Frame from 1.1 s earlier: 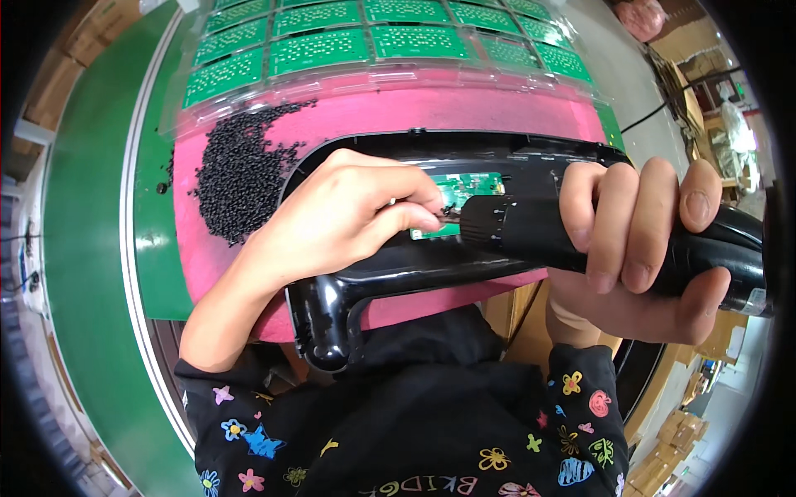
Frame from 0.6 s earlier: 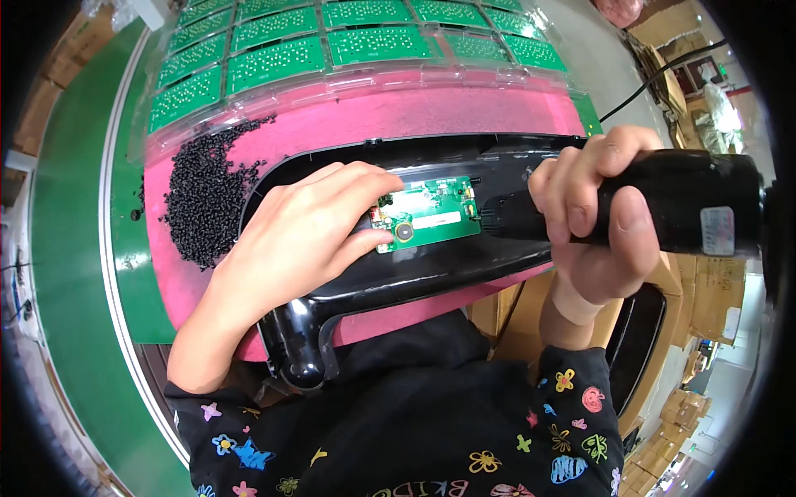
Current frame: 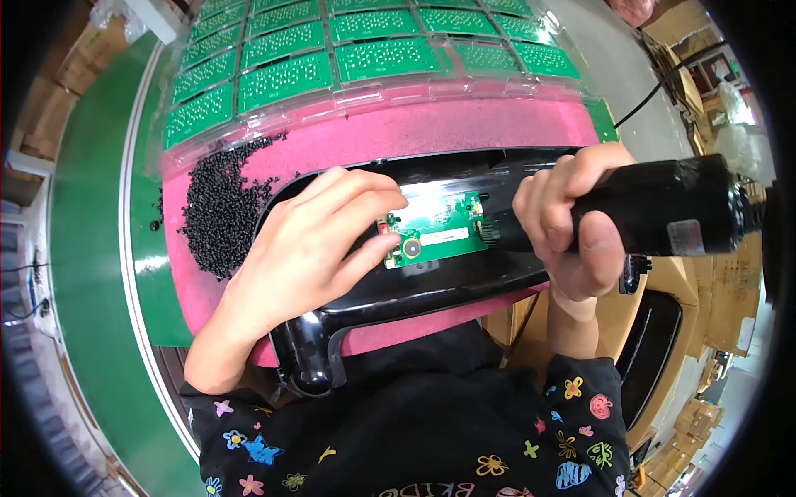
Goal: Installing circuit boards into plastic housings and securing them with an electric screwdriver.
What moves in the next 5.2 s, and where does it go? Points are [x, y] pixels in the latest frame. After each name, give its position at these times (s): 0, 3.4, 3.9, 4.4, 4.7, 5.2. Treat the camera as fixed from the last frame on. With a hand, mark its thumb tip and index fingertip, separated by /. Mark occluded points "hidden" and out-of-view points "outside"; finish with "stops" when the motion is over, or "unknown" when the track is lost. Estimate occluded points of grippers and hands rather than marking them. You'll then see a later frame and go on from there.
black electric screwdriver: [622, 211] [545, 97] stops
black plastic housing: [454, 255] hidden [98, 357] stops
green circuit board: [435, 227] hidden [102, 370] stops
black plastic housing: hidden [642, 257] [511, 233] [502, 231] [502, 231] [479, 219]
green circuit board: [546, 60] [546, 60] [546, 60] [532, 58] [527, 54] [550, 47]
right hand: [587, 221]/[573, 174] [627, 315]/[631, 327] [488, 319]/[518, 287] [539, 42]/[536, 32] [531, 41]/[521, 28] [558, 42]/[547, 30]

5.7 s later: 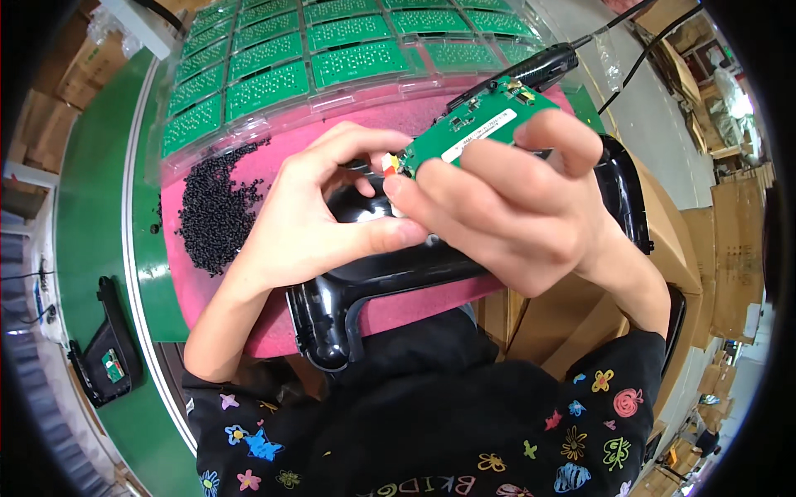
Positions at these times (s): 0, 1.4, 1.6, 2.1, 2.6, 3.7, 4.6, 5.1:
black electric screwdriver: [522, 77] [522, 77] [522, 77] [522, 77] [522, 77] [499, 79] [429, 78] [379, 98]
green circuit board: [473, 127] [417, 191] [410, 187] [401, 185] [393, 182] [377, 173] stops
left hand: [415, 232]/[401, 138] [363, 239]/[373, 169] [358, 235]/[367, 168] [350, 234]/[361, 162] [345, 230]/[354, 158] [255, 163]/[260, 146] [309, 154]/[317, 135] [314, 167]/[319, 136]
right hand: [456, 214]/[412, 179] [482, 224]/[473, 165] [474, 221]/[466, 162] [468, 217]/[457, 159] [465, 214]/[452, 154] [536, 32]/[541, 36] outside [590, 28]/outside

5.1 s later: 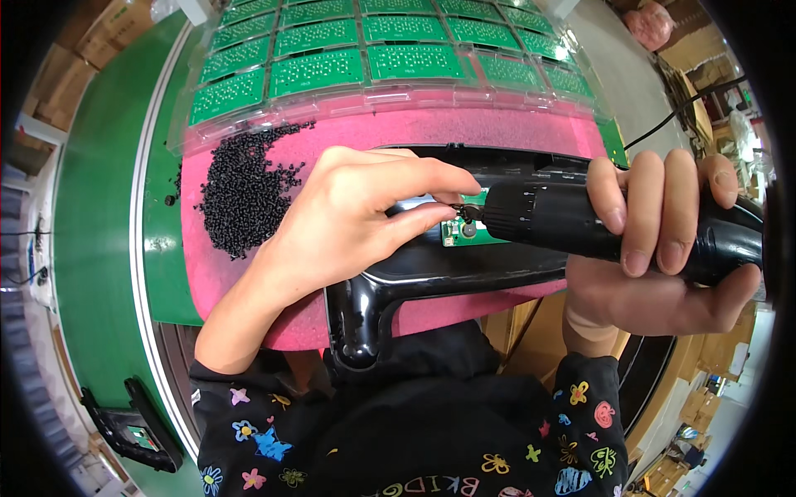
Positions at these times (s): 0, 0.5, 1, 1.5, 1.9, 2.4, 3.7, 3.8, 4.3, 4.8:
black electric screwdriver: [616, 224] [626, 223] [647, 192] [637, 179] [637, 165] [632, 244] [613, 179] [607, 177] [582, 138] [597, 126]
left hand: [445, 211]/[462, 180] [448, 217]/[463, 199] [456, 207]/[448, 199] [459, 236]/[457, 222] [459, 230]/[460, 214] [465, 223]/[468, 209] [435, 180]/[418, 180] [438, 177]/[410, 184] [421, 192]/[416, 184] [439, 194]/[427, 185]
right hand: [748, 299]/[729, 188] [732, 279]/[698, 172] [691, 182]/[647, 141] [673, 169]/[625, 139] [660, 153]/[615, 124] [738, 325]/[733, 238] [659, 191]/[583, 128] [643, 182]/[572, 125] [572, 145]/[516, 109] [591, 153]/[519, 114]

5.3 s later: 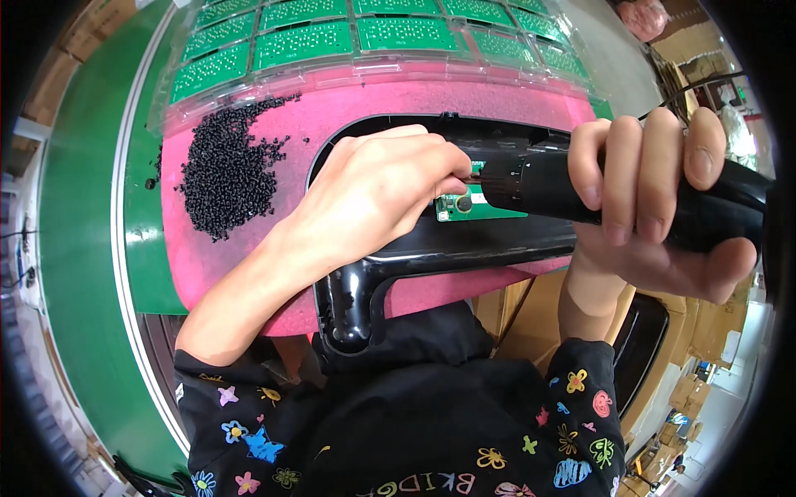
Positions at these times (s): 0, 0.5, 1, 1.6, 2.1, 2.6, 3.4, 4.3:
black electric screwdriver: [616, 193] [604, 189] [583, 195] [603, 207] [623, 228] [655, 197] [622, 115] [583, 93]
black plastic housing: [481, 211] [481, 211] [481, 211] [481, 211] [481, 211] [489, 213] [546, 191] [491, 192]
green circuit board: [479, 196] [479, 196] [479, 196] [479, 196] [479, 196] [480, 193] [478, 188] [434, 197]
left hand: [450, 187]/[451, 168] [439, 176]/[438, 161] [446, 173]/[422, 162] [446, 206]/[438, 185] [456, 228]/[457, 188] [426, 226]/[452, 168] [436, 199]/[451, 150] [383, 158]/[372, 146]
right hand: [737, 303]/[705, 174] [655, 224]/[572, 147] [625, 232]/[556, 155] [721, 305]/[672, 179] [723, 327]/[698, 208] [680, 212]/[628, 158] [545, 116]/[544, 133] [582, 61]/[581, 63]

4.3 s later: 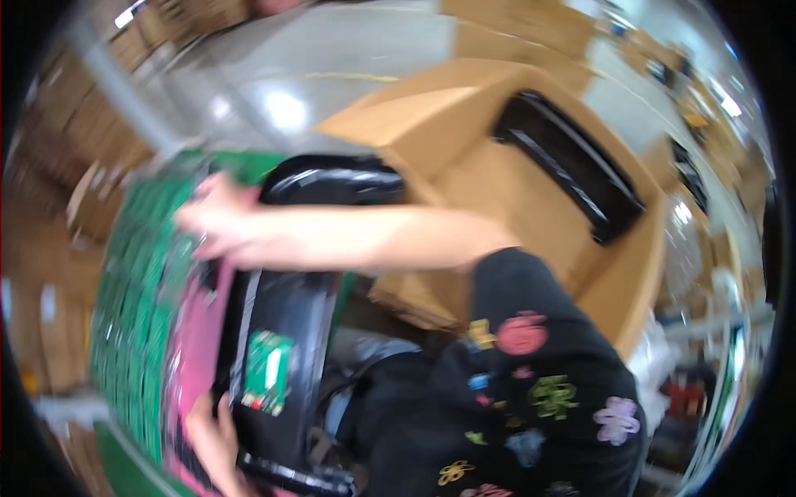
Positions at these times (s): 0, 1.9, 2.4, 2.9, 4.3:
black plastic housing: [284, 323] hidden hidden hidden outside
green circuit board: [267, 372] hidden hidden hidden outside
black plastic housing: [566, 168] [569, 164] [550, 183] [427, 244] [269, 328]
right hand: [188, 217]/[206, 191] [583, 171]/[585, 165] [581, 182]/[575, 172] [436, 163]/[421, 156] [307, 216]/[268, 202]

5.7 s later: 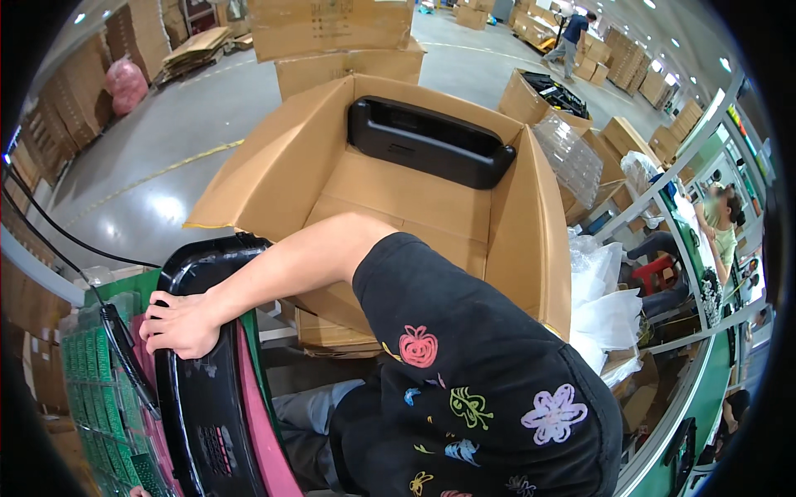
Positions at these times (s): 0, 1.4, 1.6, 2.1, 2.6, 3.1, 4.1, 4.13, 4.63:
black plastic housing: [205, 385] [229, 405] stops
green circuit board: [149, 475] [232, 492] [229, 489] outside [238, 465] [208, 443] stops
left hand: [146, 492]/[140, 489] outside outside outside [273, 494]/[222, 475] [241, 469]/[197, 456] [245, 475]/[198, 460] [245, 475]/[197, 460] outside
right hand: [178, 353]/[156, 353] [208, 481]/[216, 483] [203, 482]/[205, 487] [233, 484]/[236, 482] [271, 432]/[221, 419] [227, 405]/[190, 401] [229, 411]/[193, 403] [228, 413]/[192, 404] [162, 377]/[128, 351]

